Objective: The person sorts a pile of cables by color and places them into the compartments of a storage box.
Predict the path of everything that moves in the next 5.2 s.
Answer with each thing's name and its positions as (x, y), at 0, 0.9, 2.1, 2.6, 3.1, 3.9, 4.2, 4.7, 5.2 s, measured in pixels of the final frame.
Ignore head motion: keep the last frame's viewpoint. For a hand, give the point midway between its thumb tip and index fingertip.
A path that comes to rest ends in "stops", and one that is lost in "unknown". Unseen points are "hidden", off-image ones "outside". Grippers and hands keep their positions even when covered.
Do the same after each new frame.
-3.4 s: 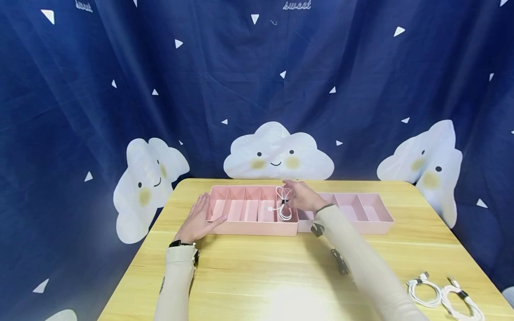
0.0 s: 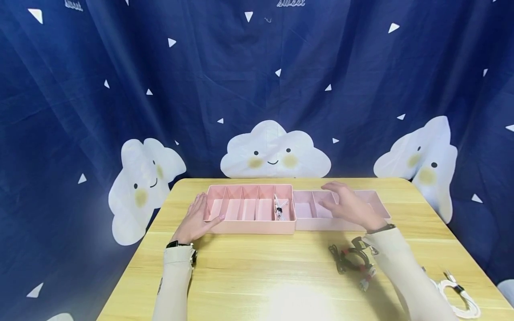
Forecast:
right hand: (321, 194) (357, 205) (406, 236) (416, 253) (416, 264) (409, 282) stops

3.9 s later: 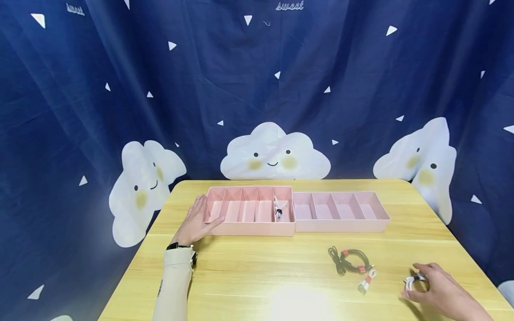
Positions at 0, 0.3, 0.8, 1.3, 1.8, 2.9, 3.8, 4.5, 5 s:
white coiled cable with black tie: (417, 284) (416, 284) (416, 284) (415, 283) (415, 281) (410, 276) (405, 271) (401, 268) (395, 263)
right hand: (409, 283) (409, 285) (412, 289) (410, 286) (413, 291) (408, 282) (402, 273) (398, 270) (393, 264)

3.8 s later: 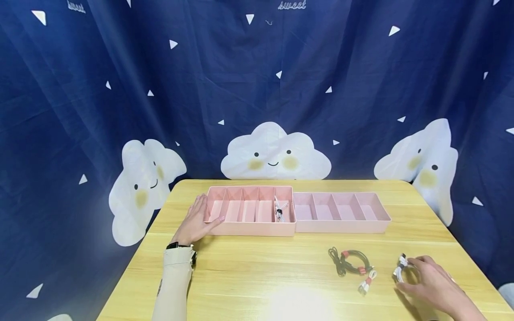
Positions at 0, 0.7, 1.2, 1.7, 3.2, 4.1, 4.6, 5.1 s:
white coiled cable with black tie: (406, 272) (402, 269) (396, 264) (390, 255) (373, 240) (363, 232) (360, 230) (358, 230)
right hand: (402, 274) (399, 272) (393, 266) (388, 259) (365, 243) (355, 234) (351, 236) (351, 231)

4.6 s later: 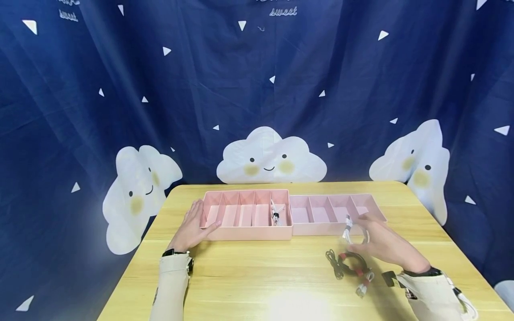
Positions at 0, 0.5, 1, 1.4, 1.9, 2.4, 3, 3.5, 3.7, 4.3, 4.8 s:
white coiled cable with black tie: (355, 232) (353, 231) (350, 230) (349, 229) (346, 226) (344, 224) (339, 222) (333, 220) (331, 219) (321, 215) (314, 212)
right hand: (346, 238) (346, 233) (343, 233) (343, 233) (342, 231) (338, 231) (333, 227) (328, 224) (326, 221) (317, 217) (310, 215)

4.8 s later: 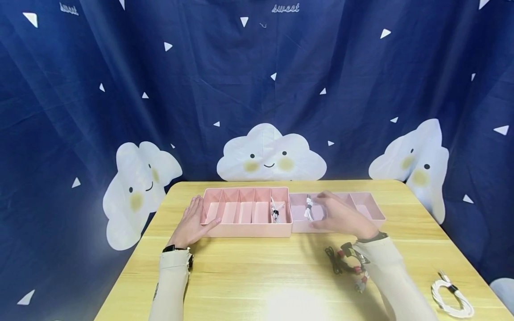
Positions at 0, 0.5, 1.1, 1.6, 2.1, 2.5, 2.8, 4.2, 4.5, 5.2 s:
white coiled cable with black tie: (314, 210) (306, 206) (296, 204) (290, 203) (284, 202) (280, 203) (278, 203) (268, 203) stops
right hand: (310, 212) (301, 210) (292, 208) (285, 209) (279, 206) (276, 206) (275, 212) (264, 211) (264, 214) (262, 210)

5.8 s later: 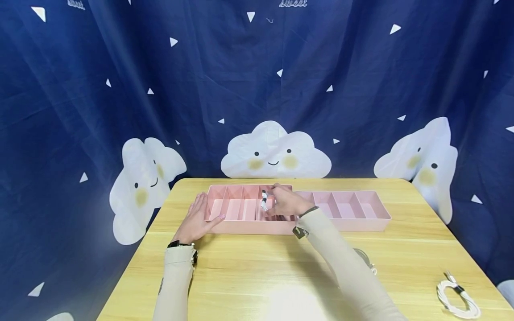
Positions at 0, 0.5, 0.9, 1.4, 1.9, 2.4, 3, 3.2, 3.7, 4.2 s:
white coiled cable with black tie: (267, 202) (265, 202) (264, 202) (264, 203) (263, 203) (263, 205) (263, 204) (263, 204) (261, 211) (261, 211)

